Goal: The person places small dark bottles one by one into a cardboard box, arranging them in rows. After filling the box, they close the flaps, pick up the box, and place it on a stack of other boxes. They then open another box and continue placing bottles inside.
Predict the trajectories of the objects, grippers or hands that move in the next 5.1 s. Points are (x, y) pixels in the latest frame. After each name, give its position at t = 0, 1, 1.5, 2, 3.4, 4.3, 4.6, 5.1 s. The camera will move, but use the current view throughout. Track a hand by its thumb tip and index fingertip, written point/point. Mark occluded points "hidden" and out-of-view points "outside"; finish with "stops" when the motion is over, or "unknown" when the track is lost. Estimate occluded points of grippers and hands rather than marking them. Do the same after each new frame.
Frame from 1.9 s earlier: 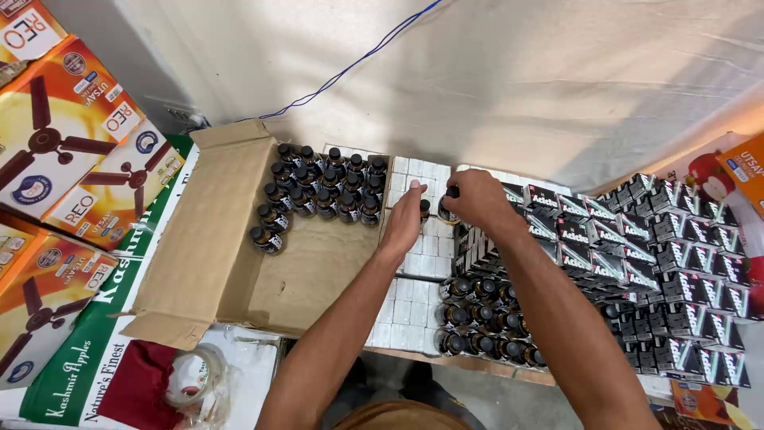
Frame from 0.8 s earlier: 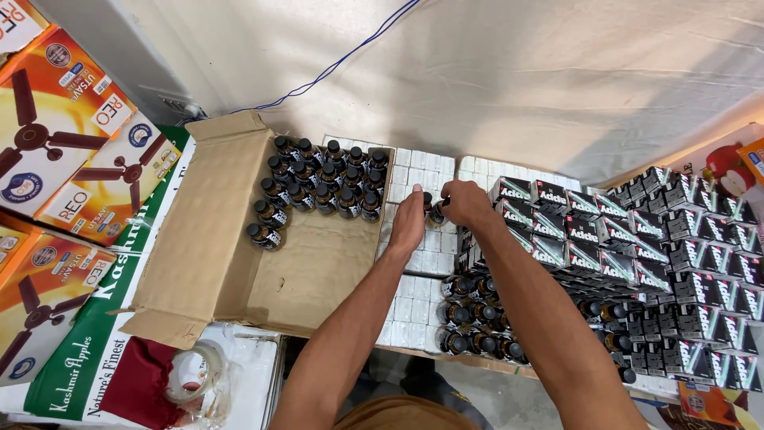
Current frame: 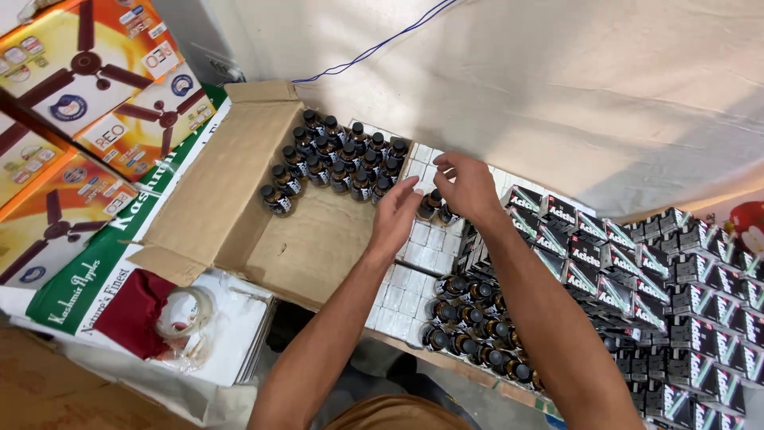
small dark bottle: (276, 201) (269, 200) (268, 202) (281, 219) (430, 212) (423, 221) stops
left hand: (420, 188)/(417, 173) (230, 206)/(245, 208) (229, 197)/(246, 202) (235, 210)/(251, 206) (421, 190)/(421, 192) (362, 183)/(368, 178) (310, 188)/(312, 181) (259, 170)/(261, 168)
right hand: (437, 175)/(436, 163) (277, 208)/(273, 180) (269, 209)/(259, 186) (279, 221)/(278, 206) (422, 222)/(426, 207) (381, 177)/(380, 160) (327, 180)/(322, 162) (273, 165)/(284, 153)

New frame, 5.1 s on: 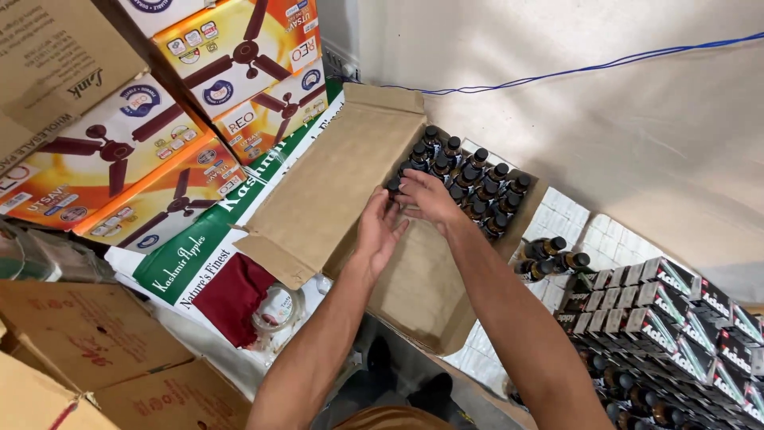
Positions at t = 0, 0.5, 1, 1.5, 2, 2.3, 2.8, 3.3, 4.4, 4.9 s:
small dark bottle: (395, 188) (408, 193) (490, 210) (593, 276) (572, 287) (568, 284) (575, 296) stops
small dark bottle: (494, 226) (494, 226) (494, 226) (494, 226) (494, 226) (494, 226) (494, 226) (494, 226) (494, 232) (569, 258)
left hand: (389, 190)/(381, 183) (366, 188)/(385, 191) (420, 204)/(451, 199) (525, 249)/(560, 254) (563, 268)/(559, 259) (562, 266)/(557, 258) (572, 264)/(568, 254) (507, 234)/(512, 222) (475, 219)/(488, 228) (546, 257)/(558, 246)
right hand: (399, 185)/(405, 171) (408, 190)/(407, 180) (483, 211)/(488, 187) (591, 275)/(595, 252) (575, 293)/(573, 271) (567, 289)/(567, 267) (582, 272)/(581, 254) (562, 238)/(554, 220) (491, 238)/(490, 224) (559, 255)/(561, 242)

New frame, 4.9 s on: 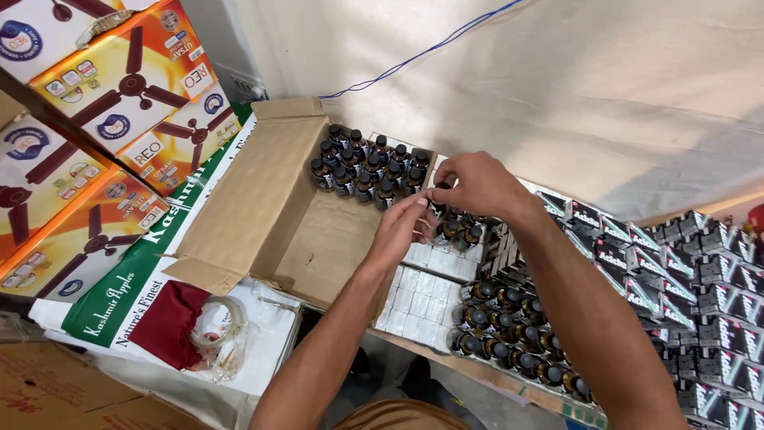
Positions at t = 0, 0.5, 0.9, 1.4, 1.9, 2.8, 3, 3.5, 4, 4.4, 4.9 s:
small dark bottle: (441, 197) (502, 226) (497, 230) (487, 228) (491, 235) hidden hidden hidden hidden hidden hidden
small dark bottle: (386, 195) (386, 195) (386, 195) (386, 195) (386, 195) (381, 191) (384, 193) (421, 196) (477, 219) (480, 253) (475, 255)
left hand: (423, 202)/(435, 191) (457, 218)/(467, 212) (454, 220)/(460, 210) (457, 222)/(453, 210) (456, 217)/(456, 202) (353, 182)/(371, 191) (357, 185)/(378, 195) (377, 183)/(408, 191) (437, 201)/(465, 212) (457, 236)/(466, 244) (461, 249)/(468, 260)
right hand: (430, 196)/(436, 187) (501, 222)/(503, 211) (504, 225)/(499, 218) (494, 227)/(491, 222) (482, 213)/(485, 213) (381, 198)/(376, 183) (380, 204)/(378, 194) (409, 202)/(413, 186) (467, 223)/(473, 206) (490, 256)/(485, 247) (483, 251)/(489, 250)

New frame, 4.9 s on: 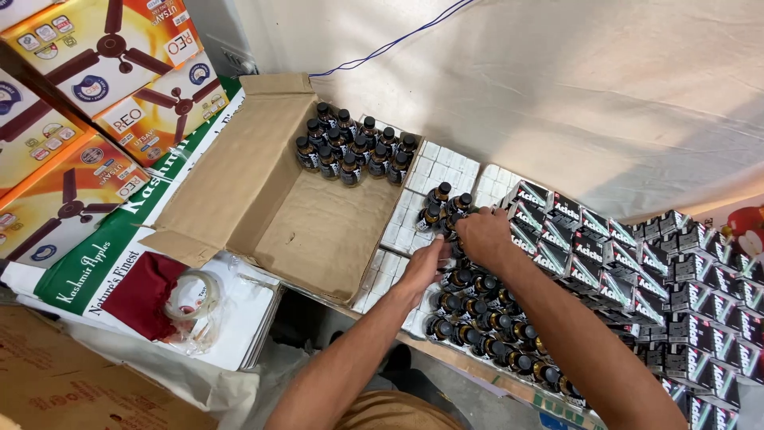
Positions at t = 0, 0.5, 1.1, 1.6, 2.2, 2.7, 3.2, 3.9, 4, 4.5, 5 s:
small dark bottle: (350, 170) (350, 170) (350, 170) (350, 170) (350, 177) (374, 171) (436, 205) (438, 240) stops
left hand: (441, 233)/(449, 246) (432, 220)/(442, 229) (411, 204)/(416, 192) (324, 171)/(336, 170) (313, 162)/(326, 163) (317, 155)/(346, 152) (389, 177)/(414, 176) (416, 224)/(429, 229) (417, 225)/(429, 229) (421, 225)/(428, 228) (407, 201)/(405, 184)
right hand: (464, 238)/(470, 238) (469, 235)/(473, 235) (415, 201)/(429, 207) (356, 172)/(348, 152) (345, 173)/(337, 166) (370, 168)/(366, 150) (431, 197)/(433, 180) (441, 244)/(441, 229) (442, 242)/(440, 228) (444, 230)/(442, 219) (423, 188)/(420, 183)

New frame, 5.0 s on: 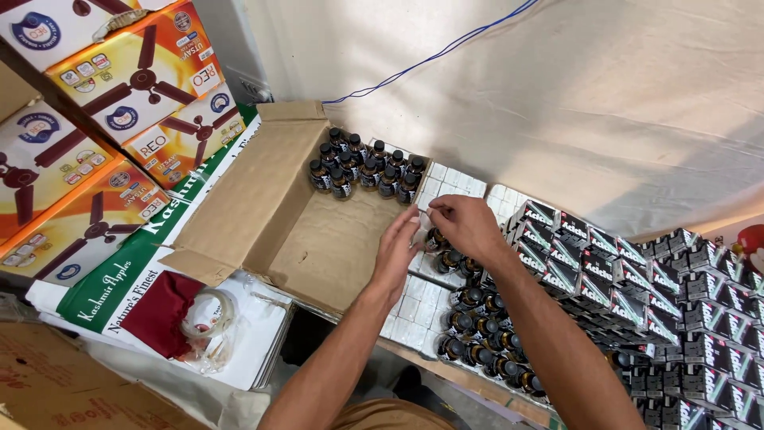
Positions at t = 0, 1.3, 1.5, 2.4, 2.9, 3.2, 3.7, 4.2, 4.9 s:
small dark bottle: (340, 183) (341, 189) (347, 195) (431, 230) (430, 254) stops
left hand: (417, 220)/(415, 204) (309, 178)/(326, 182) (304, 177)/(330, 180) (414, 216)/(431, 208) (426, 234)/(428, 243) (424, 235)/(422, 247) (427, 239)/(422, 240) (412, 235)/(416, 222) (310, 188)/(313, 185)
right hand: (432, 208)/(430, 202) (330, 182)/(332, 171) (337, 192)/(337, 172) (435, 219)/(434, 200) (431, 251)/(426, 235) (431, 254)/(424, 241) (448, 240)/(438, 227) (445, 238)/(433, 226) (325, 186)/(330, 168)

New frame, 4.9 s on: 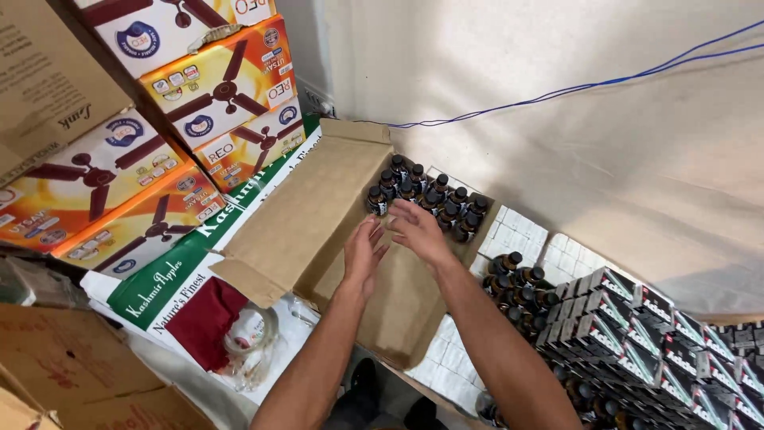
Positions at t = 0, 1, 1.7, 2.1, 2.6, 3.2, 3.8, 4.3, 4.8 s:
small dark bottle: (376, 201) (395, 222) (495, 290) (518, 342) (510, 344) stops
left hand: (374, 221)/(374, 215) (363, 213)/(374, 213) (460, 263)/(474, 252) (498, 311)/(505, 303) (503, 333)/(500, 328) (504, 317)/(508, 311) (440, 241)/(439, 233) (457, 207)/(458, 219) (460, 211)/(464, 218)
right hand: (391, 223)/(395, 201) (390, 223)/(392, 206) (505, 288)/(505, 258) (526, 337)/(518, 313) (514, 347)/(505, 330) (526, 322)/(519, 305) (468, 244)/(464, 226) (462, 225)/(464, 224) (470, 232)/(469, 223)

